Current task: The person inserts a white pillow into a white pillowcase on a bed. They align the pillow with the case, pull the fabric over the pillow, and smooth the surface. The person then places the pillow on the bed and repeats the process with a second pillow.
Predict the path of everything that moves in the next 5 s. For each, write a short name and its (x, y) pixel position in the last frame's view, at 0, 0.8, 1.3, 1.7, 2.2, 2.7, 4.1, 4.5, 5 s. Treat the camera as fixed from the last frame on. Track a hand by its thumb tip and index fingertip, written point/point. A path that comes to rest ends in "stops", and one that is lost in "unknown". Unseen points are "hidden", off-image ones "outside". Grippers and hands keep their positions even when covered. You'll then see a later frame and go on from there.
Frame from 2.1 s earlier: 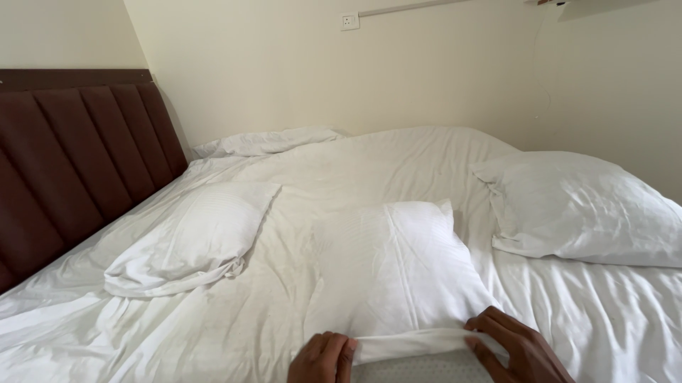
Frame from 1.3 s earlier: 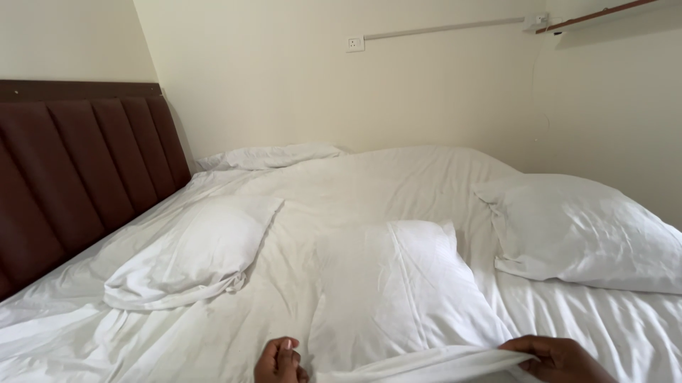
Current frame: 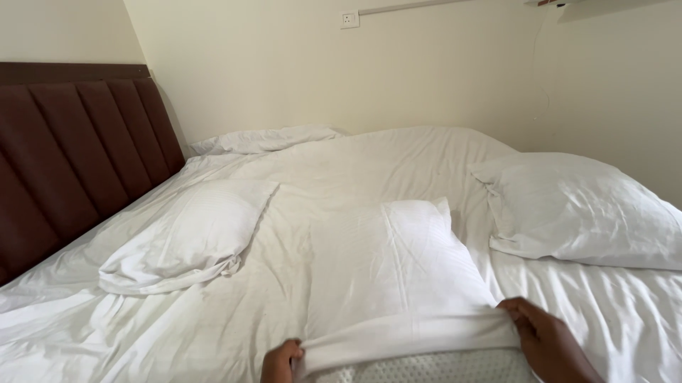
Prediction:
left hand: (294, 351)/(300, 346) (285, 326)/(298, 321) (320, 340)/(304, 319) (336, 352)/(343, 328) (331, 356)/(335, 323) (327, 358)/(334, 334) (302, 335)/(303, 338) (297, 333)/(308, 327) (305, 346)/(295, 354)
right hand: (511, 312)/(503, 309) (542, 333)/(518, 308) (523, 309)/(518, 301) (481, 343)/(464, 321) (491, 350)/(472, 318) (496, 351)/(482, 327) (508, 328)/(504, 314) (522, 309)/(505, 303) (526, 338)/(521, 349)

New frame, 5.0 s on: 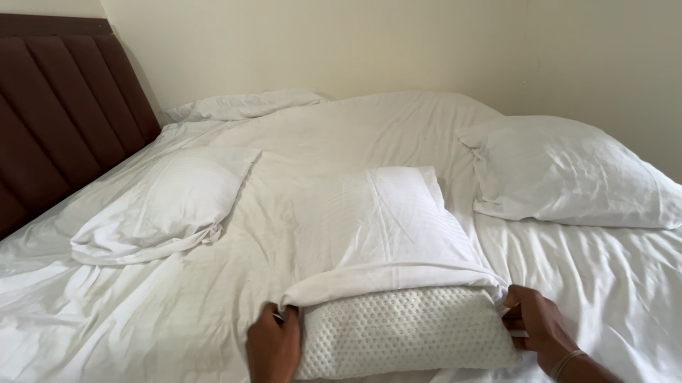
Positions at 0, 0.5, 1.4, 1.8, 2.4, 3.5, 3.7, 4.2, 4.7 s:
white pillowcase: (382, 234) (386, 250) (382, 244) (381, 245) (379, 241) (380, 238) (380, 239) (381, 237) (387, 232)
dotted textured foam pillow: (404, 328) (420, 346) (404, 337) (404, 337) (404, 337) (404, 337) (404, 337) (404, 337) (415, 330)
left hand: (290, 309)/(281, 318) (282, 319)/(296, 322) (323, 317)/(331, 283) (337, 315)/(336, 285) (339, 315)/(343, 296) (316, 302)/(334, 278) (316, 284)/(337, 281) (307, 309)/(306, 293) (289, 289)/(300, 294)
right hand: (507, 296)/(501, 307) (510, 284)/(491, 288) (462, 307)/(449, 273) (459, 307)/(445, 277) (473, 293)/(460, 278) (472, 277)/(461, 266) (470, 274)/(452, 255) (482, 289)/(480, 269) (500, 272)/(493, 253)

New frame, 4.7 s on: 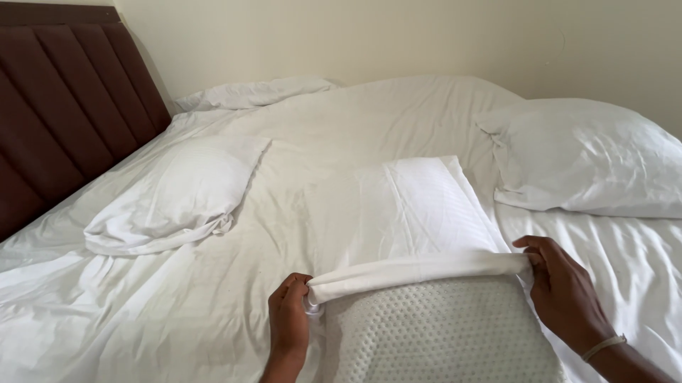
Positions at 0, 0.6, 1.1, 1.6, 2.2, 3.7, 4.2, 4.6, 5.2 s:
white pillowcase: (403, 226) (400, 232) (400, 230) (401, 231) (405, 229) (401, 228) (396, 230) (396, 225) (397, 238)
dotted textured foam pillow: (435, 328) (428, 326) (434, 327) (430, 326) (433, 325) (422, 314) stops
left hand: (303, 285)/(315, 290) (317, 312)/(308, 300) (295, 293)/(308, 286) (332, 313)/(318, 291) (317, 308)/(316, 296) (336, 296)/(337, 279) (370, 295)/(354, 251) (379, 269)/(388, 223) (301, 315)/(290, 258)
right hand: (524, 265)/(516, 246) (512, 288)/(515, 288) (538, 258)/(515, 253) (533, 284)/(520, 281) (545, 278)/(531, 274) (499, 284)/(488, 262) (463, 295)/(461, 258) (434, 274)/(404, 227) (526, 287)/(511, 235)

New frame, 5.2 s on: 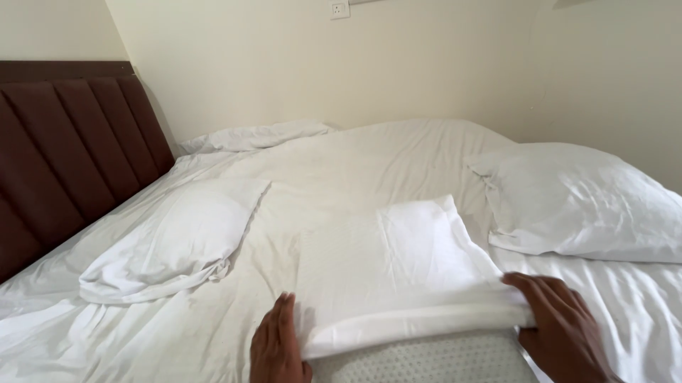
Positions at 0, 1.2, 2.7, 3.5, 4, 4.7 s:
white pillowcase: (396, 277) (398, 275) (399, 269) (396, 262) (396, 268) (400, 276)
dotted textured foam pillow: (423, 361) (423, 361) (418, 347) (419, 350) (421, 351) (426, 369)
left hand: (297, 356)/(289, 295) (328, 349)/(338, 339) (328, 333)/(325, 326) (293, 323)/(299, 321) (315, 349)/(304, 329) (298, 346)/(306, 340)
right hand: (528, 332)/(510, 277) (519, 311)/(518, 292) (485, 310)/(490, 308) (519, 310)/(507, 300) (528, 310)/(524, 310) (540, 309)/(523, 309)

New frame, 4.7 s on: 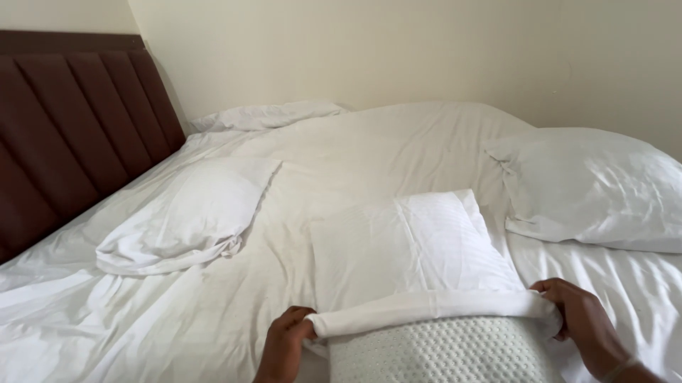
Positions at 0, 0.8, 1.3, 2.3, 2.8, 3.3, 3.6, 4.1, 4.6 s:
left hand: (309, 327)/(317, 322) (347, 329)/(351, 303) (323, 335)/(324, 305) (358, 332)/(357, 302) (351, 327)/(363, 306) (358, 332)/(360, 307) (357, 327)/(358, 308) (354, 310)/(360, 302) (353, 302)/(355, 316)
right hand: (552, 296)/(534, 296) (516, 315)/(500, 271) (528, 309)/(521, 280) (502, 312)/(496, 288) (511, 307)/(504, 289) (506, 312)/(496, 293) (499, 309)/(490, 289) (508, 298)/(497, 283) (498, 295)/(493, 284)

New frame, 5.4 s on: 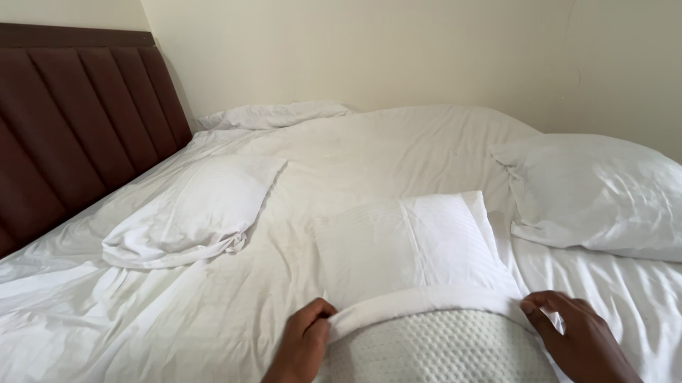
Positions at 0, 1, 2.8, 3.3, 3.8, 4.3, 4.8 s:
white pillowcase: (412, 262) (420, 268) (417, 258) (402, 243) stops
dotted textured foam pillow: (441, 347) (443, 353) (432, 314) (422, 310) stops
left hand: (327, 325)/(336, 323) (326, 350)/(327, 322) (308, 318)/(304, 291) (350, 295)/(354, 278) (318, 311)/(327, 300) (348, 314)/(348, 290) (342, 301)/(356, 289)
right hand: (524, 307)/(526, 305) (561, 305)/(547, 307) (532, 307)/(528, 282) (485, 282)/(475, 257) (513, 287)/(503, 269) (478, 294)/(471, 268) (472, 285)/(463, 272)

